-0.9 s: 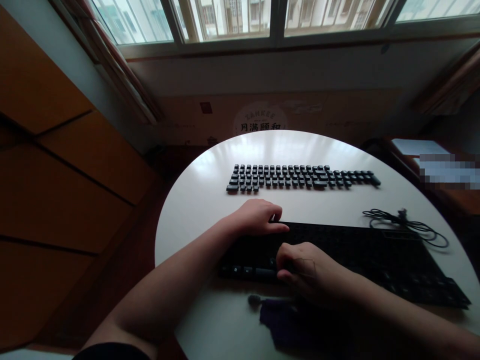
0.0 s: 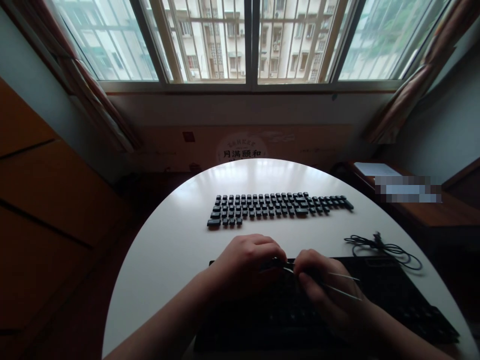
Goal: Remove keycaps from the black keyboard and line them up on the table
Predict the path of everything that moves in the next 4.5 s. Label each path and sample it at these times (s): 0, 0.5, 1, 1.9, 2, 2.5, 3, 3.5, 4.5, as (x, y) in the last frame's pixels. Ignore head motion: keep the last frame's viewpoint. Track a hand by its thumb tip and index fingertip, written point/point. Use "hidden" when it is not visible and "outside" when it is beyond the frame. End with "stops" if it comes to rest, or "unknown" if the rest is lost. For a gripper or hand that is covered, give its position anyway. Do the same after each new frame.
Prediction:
wire keycap puller: (319, 280) (309, 276) (327, 265) (317, 271) (317, 273) (320, 266) (319, 273) (316, 267) (297, 293)
black keycap: (276, 263) (275, 259) (251, 219) (248, 226) (248, 225) stops
left hand: (280, 271)/(285, 267) (277, 270)/(280, 260) (251, 225)/(257, 224) (248, 231)/(252, 226) (247, 230)/(252, 225) (245, 224)/(250, 220) (246, 224)/(251, 218) (239, 212)/(237, 212) (282, 265)/(268, 264)
right hand: (300, 275)/(300, 286) (296, 275)/(294, 279) (309, 259)/(307, 265) (301, 268)/(298, 275) (299, 268)/(297, 274) (302, 263)/(297, 266) (299, 268)/(296, 273) (299, 267)/(294, 269) (281, 307)/(287, 310)

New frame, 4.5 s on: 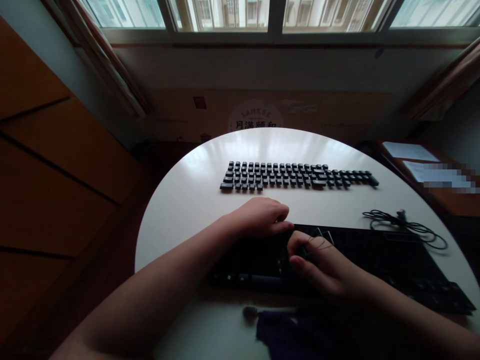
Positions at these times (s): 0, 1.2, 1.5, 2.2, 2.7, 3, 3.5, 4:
wire keycap puller: (307, 250) (329, 246) (336, 227) (347, 222) hidden hidden hidden hidden
black keycap: hidden (286, 250) (293, 213) (281, 208) (291, 208) (278, 199) (268, 189) (267, 189)
left hand: (291, 228)/(277, 226) (291, 221)/(276, 224) (298, 210)/(294, 219) (294, 209)/(296, 209) (297, 214)/(290, 208) (251, 218)/(241, 217) (255, 225)/(238, 221) (255, 225)/(241, 220)
right hand: (290, 259)/(295, 263) (311, 250)/(307, 252) (318, 228)/(311, 229) (328, 215)/(312, 209) (295, 216)/(290, 210) (279, 202)/(276, 200) (269, 192)/(268, 189) (268, 191)/(266, 186)

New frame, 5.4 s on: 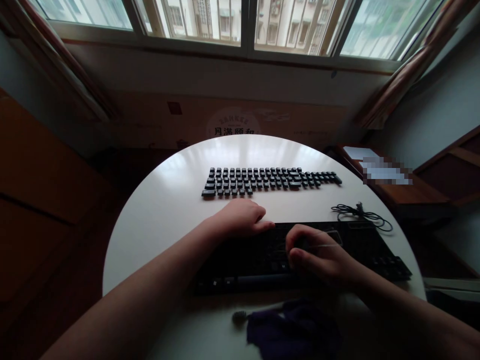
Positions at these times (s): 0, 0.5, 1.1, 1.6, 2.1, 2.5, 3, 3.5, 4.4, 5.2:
wire keycap puller: (315, 245) (309, 241) (303, 256) (303, 257) (322, 231) (313, 239) (313, 238) (323, 238) hidden hidden
black keycap: hidden hidden hidden hidden (284, 220) (281, 210) (277, 211) (278, 216) (263, 195) (257, 196)
left hand: (273, 226)/(254, 227) (273, 225)/(253, 227) (273, 226)/(253, 227) (273, 225)/(253, 226) (271, 219)/(258, 220) (283, 220)/(275, 224) (281, 220)/(272, 225) (281, 224)/(271, 231) (250, 222)/(229, 228) (253, 218)/(233, 226)
right hand: (289, 252)/(288, 251) (296, 254)/(293, 258) (285, 270)/(288, 270) (288, 273)/(287, 271) (307, 231)/(303, 234) (306, 243)/(300, 244) (313, 238)/(297, 236) (312, 227)/(297, 219) (265, 198)/(263, 196) (260, 198)/(257, 196)

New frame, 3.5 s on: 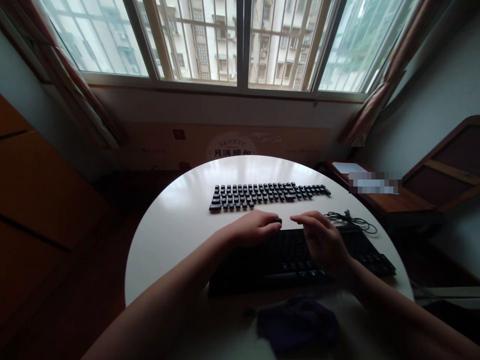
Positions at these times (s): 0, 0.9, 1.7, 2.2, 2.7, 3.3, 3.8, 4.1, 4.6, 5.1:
wire keycap puller: (315, 235) hidden hidden hidden hidden (280, 198) (318, 232) (326, 240) (319, 253) (316, 257)
black keycap: (278, 221) (264, 206) (259, 207) (259, 206) stops
left hand: (281, 227)/(273, 234) (255, 229)/(236, 236) (257, 226)/(239, 235) (256, 228)/(239, 236) (256, 229)/(239, 236) (255, 229)/(239, 236) (259, 228)/(243, 235) (272, 231)/(256, 237) stops
right hand: (306, 228)/(293, 221) (266, 209)/(264, 208) (261, 209)/(259, 208) (262, 208)/(258, 207) (261, 207)/(258, 206) (268, 192)/(264, 192) (311, 234)/(302, 231) (314, 239)/(309, 244) (306, 250)/(299, 256) (303, 259)/(295, 260)

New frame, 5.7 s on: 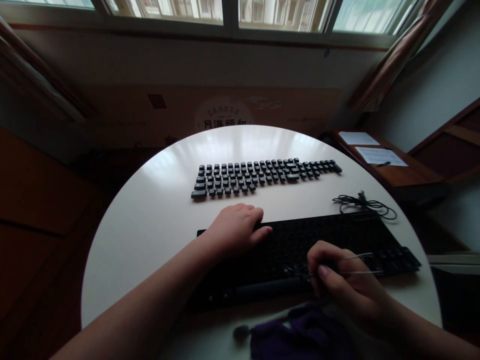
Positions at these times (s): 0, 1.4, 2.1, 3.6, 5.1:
wire keycap puller: (337, 266) (330, 254) (324, 274) (374, 256) hidden
black keycap: hidden hidden (290, 271) (286, 234) (259, 190)
left hand: (270, 230)/(256, 228) (271, 231)/(257, 228) (271, 231)/(257, 228) (287, 243)/(279, 248) (251, 225)/(244, 235)
right hand: (314, 266)/(316, 279) (303, 258)/(306, 266) (305, 274)/(306, 285) (370, 248)/(340, 235) (261, 193)/(257, 189)

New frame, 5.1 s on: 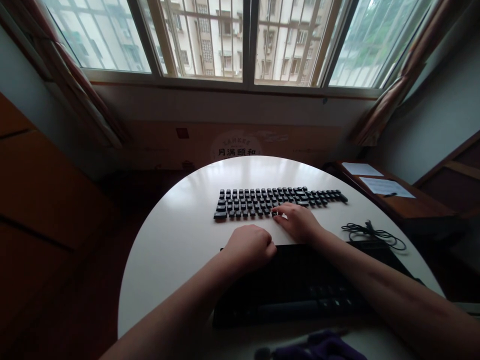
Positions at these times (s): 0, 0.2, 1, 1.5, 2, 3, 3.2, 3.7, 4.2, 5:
wire keycap puller: hidden hidden (286, 222) (290, 217) (289, 216) (357, 261) (347, 273) (353, 274) (355, 275) (361, 270)
left hand: (269, 245)/(263, 255) (270, 245)/(264, 255) (273, 245)/(264, 254) (273, 245)/(264, 255) (274, 245)/(265, 255) (278, 247)/(268, 245) (279, 248)/(271, 243) (279, 247)/(269, 247) stops
right hand: (277, 216)/(273, 212) (277, 215)/(271, 205) (276, 218)/(267, 210) (280, 214)/(274, 212) (279, 213)/(275, 212) (346, 253)/(329, 255) (334, 276)/(325, 273) (332, 279)/(331, 284) (332, 280)/(332, 286) (340, 271)/(343, 280)

